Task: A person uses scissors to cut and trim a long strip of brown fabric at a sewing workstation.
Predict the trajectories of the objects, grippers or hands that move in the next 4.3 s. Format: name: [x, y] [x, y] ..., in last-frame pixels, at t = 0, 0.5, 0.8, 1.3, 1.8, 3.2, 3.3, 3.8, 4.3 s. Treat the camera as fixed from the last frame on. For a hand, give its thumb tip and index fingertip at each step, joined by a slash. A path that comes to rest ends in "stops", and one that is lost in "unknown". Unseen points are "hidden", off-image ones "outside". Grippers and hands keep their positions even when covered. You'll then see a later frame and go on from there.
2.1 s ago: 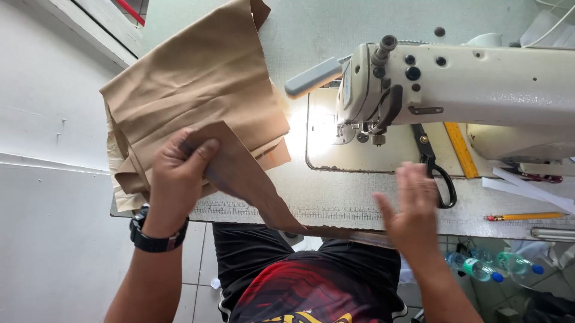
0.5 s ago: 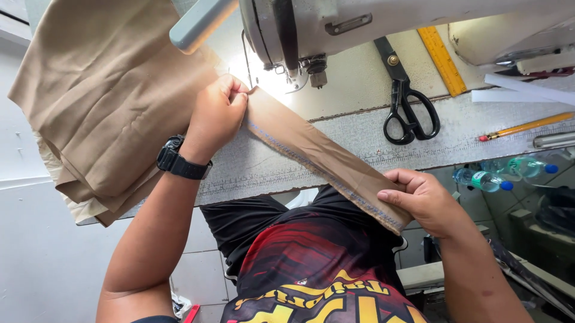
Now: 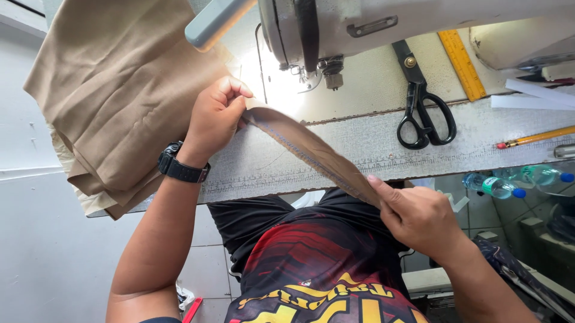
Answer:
long brown fabric strip: [313, 151] [299, 149] [301, 150] [318, 156] [335, 165] [327, 182] [328, 179] [322, 216] [283, 249]
left hand: [239, 101]/[249, 95] [237, 101]/[245, 95] [236, 101]/[247, 100] [253, 100]/[260, 92] [280, 130]/[303, 107] [266, 148]/[272, 144] [266, 149]/[275, 141] [225, 203]/[220, 210] [178, 237]/[183, 263]
right hand: [387, 195]/[371, 175] [368, 203]/[349, 191] [366, 209]/[348, 195] [379, 210]/[374, 200] [394, 196]/[387, 184] [378, 228]/[388, 206] [388, 224]/[390, 214] [411, 232]/[405, 229] [356, 269]/[356, 253]

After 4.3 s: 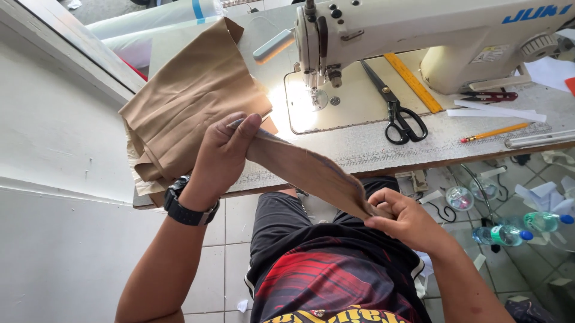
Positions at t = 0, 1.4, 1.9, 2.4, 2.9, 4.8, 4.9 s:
long brown fabric strip: [310, 172] [352, 148] [348, 131] [331, 151] [324, 162] [39, 149] [97, 135]
left hand: [254, 116]/[252, 141] [262, 110]/[267, 110] [270, 98]/[273, 97] [272, 122]/[276, 119] [268, 112]/[262, 121] outside outside
right hand: [368, 223]/[367, 210] [424, 167]/[416, 160] [439, 157]/[432, 146] [393, 169]/[386, 162] [386, 194]/[376, 191] [110, 210]/[120, 208] [147, 181]/[158, 188]

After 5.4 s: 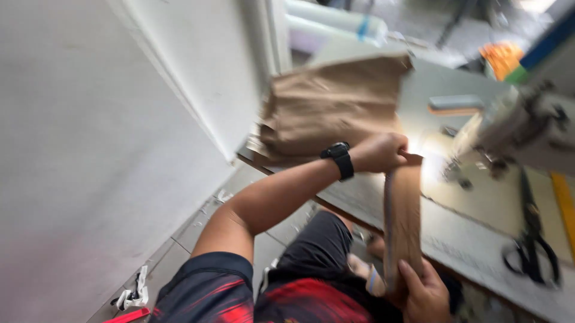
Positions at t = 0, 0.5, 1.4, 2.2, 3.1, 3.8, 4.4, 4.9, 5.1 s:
long brown fabric strip: [403, 215] [419, 240] [427, 216] [419, 221] [440, 211] [436, 217] [437, 213] stops
left hand: [402, 159]/[402, 158] [418, 196]/[440, 197] [426, 187]/[436, 185] [426, 201]/[430, 174] [438, 225]/[452, 197] [430, 228]/[452, 192] [430, 229]/[445, 193] [432, 219]/[446, 189] [432, 221]/[449, 189]
right hand: [404, 262]/[403, 257] [420, 268]/[421, 254] [432, 268]/[437, 246] [417, 280]/[414, 252] [457, 199]/[466, 181] [462, 201]/[462, 199] [454, 195]/[457, 185] stops

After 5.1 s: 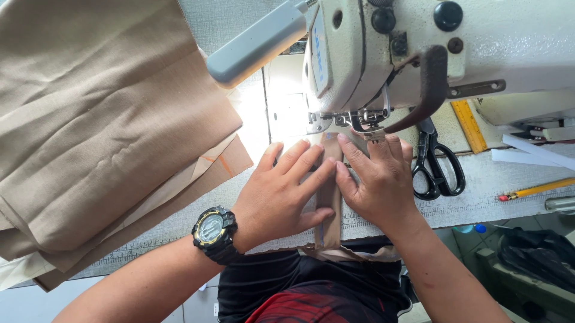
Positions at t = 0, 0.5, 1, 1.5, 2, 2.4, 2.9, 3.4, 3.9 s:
long brown fabric strip: [329, 197] [324, 193] [326, 215] [323, 219] [322, 208] [321, 205] [321, 202] [321, 202] [320, 207]
black tailor scissors: [431, 153] [431, 153] [431, 153] [431, 153] [433, 146] [455, 183] [417, 178] [422, 173] [411, 177]
left hand: [330, 211]/[329, 163] [311, 180]/[314, 150] [306, 174]/[304, 154] [327, 212]/[306, 154] [324, 237]/[322, 177] [322, 236]/[317, 174] [325, 236]/[317, 171] stops
right hand: [338, 162]/[341, 137] [349, 258]/[348, 254] [345, 272]/[345, 271] [331, 276]/[337, 280] [432, 179]/[441, 147] [467, 221]/[450, 168] [452, 221]/[419, 173] [450, 208]/[420, 171] [437, 214]/[412, 176]

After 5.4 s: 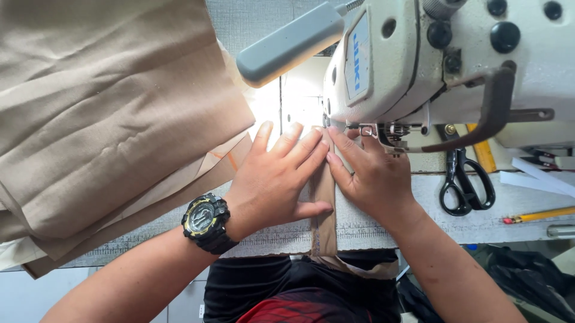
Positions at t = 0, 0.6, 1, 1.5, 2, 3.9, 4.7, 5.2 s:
long brown fabric strip: [323, 193] [326, 183] [328, 184] [329, 188] [329, 191] [325, 189] [331, 220] [331, 224]
left hand: [329, 209]/[326, 142] [337, 199]/[330, 132] [337, 198]/[331, 131] [338, 201]/[332, 134] [337, 203]/[332, 135] [333, 200]/[327, 133] [319, 316]/[317, 294] [324, 297]/[325, 301]
right hand: [333, 152]/[332, 130] [336, 145]/[335, 124] [337, 143]/[337, 122] [349, 142]/[344, 128] [343, 145]/[338, 127] unknown

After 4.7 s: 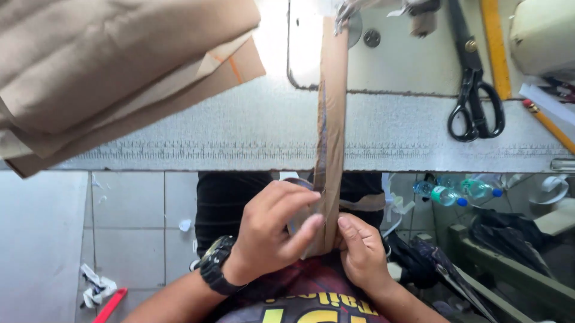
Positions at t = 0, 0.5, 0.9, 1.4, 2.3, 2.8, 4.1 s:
long brown fabric strip: [332, 144] [332, 145] [333, 146] [338, 147] [338, 129] [339, 114] [341, 86]
left hand: [319, 214]/[318, 195] [321, 213]/[322, 217] [332, 219]/[320, 228] [341, 247]/[328, 257] [333, 183]/[327, 178] [329, 157]/[339, 143] [331, 142]/[328, 125]
right hand: [341, 219]/[327, 231] [334, 236]/[337, 241] [329, 238]/[343, 251] [356, 106]/[358, 63] [338, 191]/[333, 178] [345, 184]/[335, 169] [354, 114]/[341, 99]

